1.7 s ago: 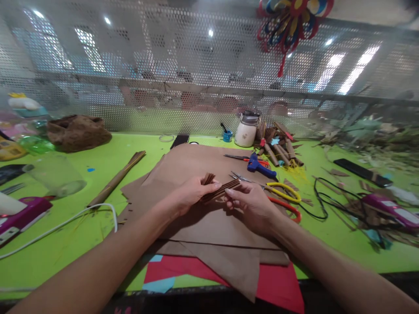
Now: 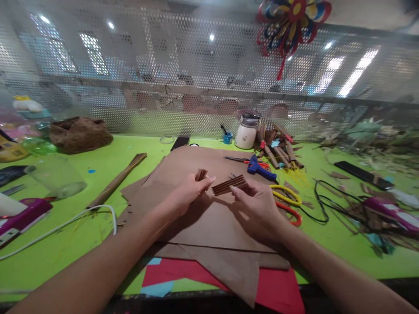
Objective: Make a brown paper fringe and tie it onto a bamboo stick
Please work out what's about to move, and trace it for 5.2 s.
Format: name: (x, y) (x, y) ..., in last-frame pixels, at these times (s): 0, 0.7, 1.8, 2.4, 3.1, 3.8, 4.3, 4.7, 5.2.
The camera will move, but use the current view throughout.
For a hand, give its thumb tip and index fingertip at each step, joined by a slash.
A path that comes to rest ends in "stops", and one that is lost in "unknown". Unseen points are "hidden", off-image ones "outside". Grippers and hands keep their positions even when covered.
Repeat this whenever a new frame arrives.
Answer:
red and yellow handled scissors: (274, 195) (274, 195) (274, 195) (274, 195) (274, 195) (274, 195) (274, 195) (261, 197) (262, 195)
pleated brown paper piece: (228, 185) (220, 193) (225, 192) (224, 194) (222, 188) (222, 184) (224, 182) (214, 172) (210, 166)
pleated brown paper piece: (200, 176) (209, 184) (209, 184) (207, 181) (199, 176) (196, 175) (199, 178) (190, 171) (184, 169)
left hand: (218, 179)/(208, 189) (225, 194)/(216, 196) (221, 187)/(219, 192) (217, 182)/(217, 191) (217, 177)/(211, 184) (212, 173)/(210, 181) (221, 183)/(213, 187) (210, 174)/(205, 178) (204, 167)/(201, 174)
right hand: (232, 189)/(228, 190) (227, 205)/(223, 205) (230, 190)/(232, 196) (228, 191)/(225, 191) (229, 192)/(231, 198) (231, 188)/(234, 195) (234, 185)/(234, 189) (251, 184)/(254, 189) (279, 209)/(260, 188)

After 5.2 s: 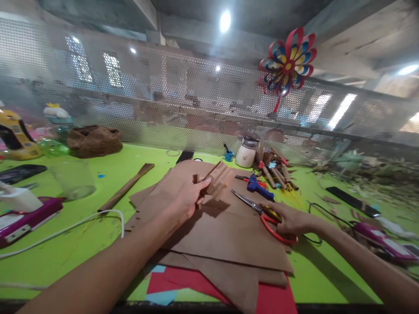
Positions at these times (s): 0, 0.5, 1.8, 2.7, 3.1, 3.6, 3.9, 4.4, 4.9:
red and yellow handled scissors: (263, 211) (271, 198) (241, 204) stops
pleated brown paper piece: (219, 180) (212, 169) (213, 169) (211, 169) (218, 174) (223, 177) (224, 179) stops
pleated brown paper piece: (196, 180) (187, 173) (188, 175) (187, 175) (194, 180) (198, 183) (200, 185) stops
left hand: (214, 180)/(210, 186) (206, 171)/(201, 177) (206, 169)/(204, 179) (207, 170)/(204, 177) (212, 175)/(207, 186) (215, 178)/(212, 190) (217, 179)/(217, 190) (219, 180)/(215, 192) (218, 181)/(214, 193)
right hand: (278, 226)/(260, 205) (269, 207)/(260, 189) (232, 206)/(228, 200) (230, 208)/(229, 204) (230, 204)/(226, 202) (232, 203)/(227, 203) (232, 203)/(225, 203) (235, 203)/(227, 209) (232, 203)/(229, 210)

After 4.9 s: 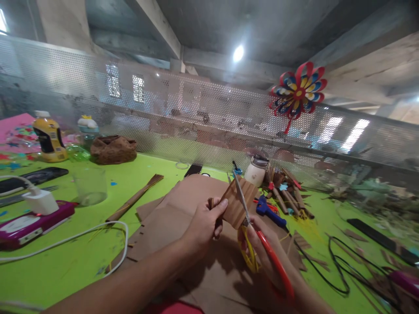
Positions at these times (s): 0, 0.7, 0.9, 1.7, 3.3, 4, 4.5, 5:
red and yellow handled scissors: (253, 229) (252, 229) (253, 228) (254, 233) (258, 228) (260, 226) (265, 217) (255, 228)
pleated brown paper piece: (238, 201) (235, 201) (236, 201) (237, 202) (241, 208) (237, 212) (237, 211) (237, 224)
pleated brown paper piece: (211, 205) (209, 204) (210, 204) (211, 205) (214, 217) (215, 218) (215, 217) (220, 213)
left hand: (230, 201)/(224, 213) (225, 199)/(226, 216) (226, 199)/(226, 216) (229, 201)/(234, 216) (231, 208)/(236, 214) (229, 207)/(241, 214) (231, 209)/(238, 212) (237, 217)/(228, 223)
right hand: (244, 228)/(240, 234) (244, 227)/(238, 229) (244, 226)/(238, 229) (244, 227)/(236, 226) (248, 223)/(237, 222) (250, 223)/(248, 229) (254, 213)/(253, 213) (257, 230)/(256, 221)

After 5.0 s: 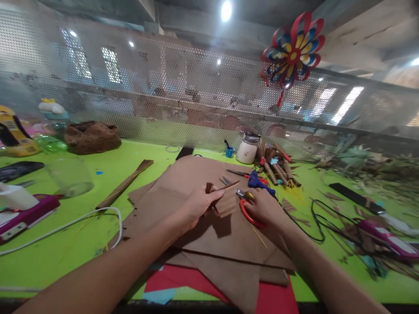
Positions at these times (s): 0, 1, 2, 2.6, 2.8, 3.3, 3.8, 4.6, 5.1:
red and yellow handled scissors: (245, 201) (254, 193) stops
pleated brown paper piece: (227, 199) (233, 200) (231, 202) (229, 197) (232, 200) (229, 200) (232, 198) (237, 199) (237, 197)
pleated brown paper piece: (209, 190) (219, 201) (223, 206) (221, 207) (223, 209) (221, 204) (222, 204) (221, 206) (220, 208)
left hand: (226, 192)/(218, 198) (229, 206)/(234, 213) (226, 214)/(233, 215) (223, 213)/(230, 213) (225, 213)/(233, 214) (225, 208)/(231, 213) (233, 207)/(235, 215) (230, 216)/(238, 216) (242, 214)/(248, 237)
right hand: (247, 202)/(246, 194) (233, 201)/(233, 211) (232, 206)/(237, 213) (230, 210)/(232, 218) (228, 209)/(231, 218) (229, 208)/(232, 218) (230, 205)/(233, 214) (235, 212)/(229, 216) (243, 212)/(232, 206)

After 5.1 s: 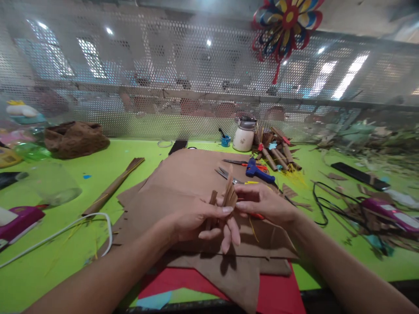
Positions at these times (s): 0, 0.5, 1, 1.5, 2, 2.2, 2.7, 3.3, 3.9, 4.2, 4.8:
pleated brown paper piece: (229, 193) (234, 197) (239, 185) (237, 184) (240, 186) (237, 181) (234, 189) (234, 189) (233, 192) (221, 203) (218, 201)
pleated brown paper piece: (211, 207) (212, 223) (216, 197) (217, 199) (217, 198) (215, 196) (217, 197) (215, 196) (220, 201) (215, 199) (212, 197)
left hand: (236, 212)/(243, 236) (236, 228)/(255, 254) (235, 196)/(230, 212) (235, 198)/(230, 217) (231, 200)/(229, 212) (229, 196)/(227, 206) (232, 196)/(230, 218) (229, 196)/(230, 213) (224, 204)/(226, 209) (228, 201)/(223, 213) (223, 205)/(222, 215)
right hand: (237, 209)/(225, 202) (236, 212)/(232, 209) (233, 192)/(236, 196) (229, 194)/(233, 199) (255, 167)/(255, 172) (260, 163)/(255, 171) (232, 188)/(233, 198) (232, 189)/(232, 200) (229, 196)/(229, 207) (226, 210)/(218, 208) (226, 211)/(213, 208)

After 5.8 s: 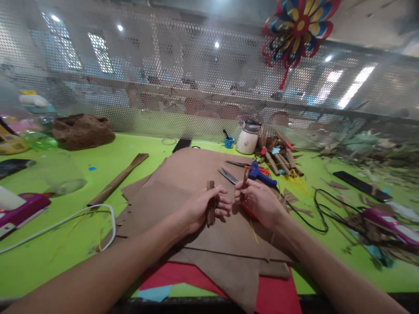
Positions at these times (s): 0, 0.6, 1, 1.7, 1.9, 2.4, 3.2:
pleated brown paper piece: (211, 203) (205, 189) (220, 199) (224, 192) (224, 192) (225, 189) (230, 184)
left hand: (222, 188)/(227, 193) (206, 172)/(217, 179) (227, 186)/(239, 187) (227, 188)/(230, 189) (226, 188)/(230, 189) (222, 183)/(220, 186) (224, 188)/(223, 191)
right hand: (241, 194)/(240, 189) (232, 194)/(228, 190) (225, 208)/(221, 213) (229, 196)/(230, 200) (229, 195)/(234, 202) (234, 192)/(239, 199) (237, 186)/(239, 193)

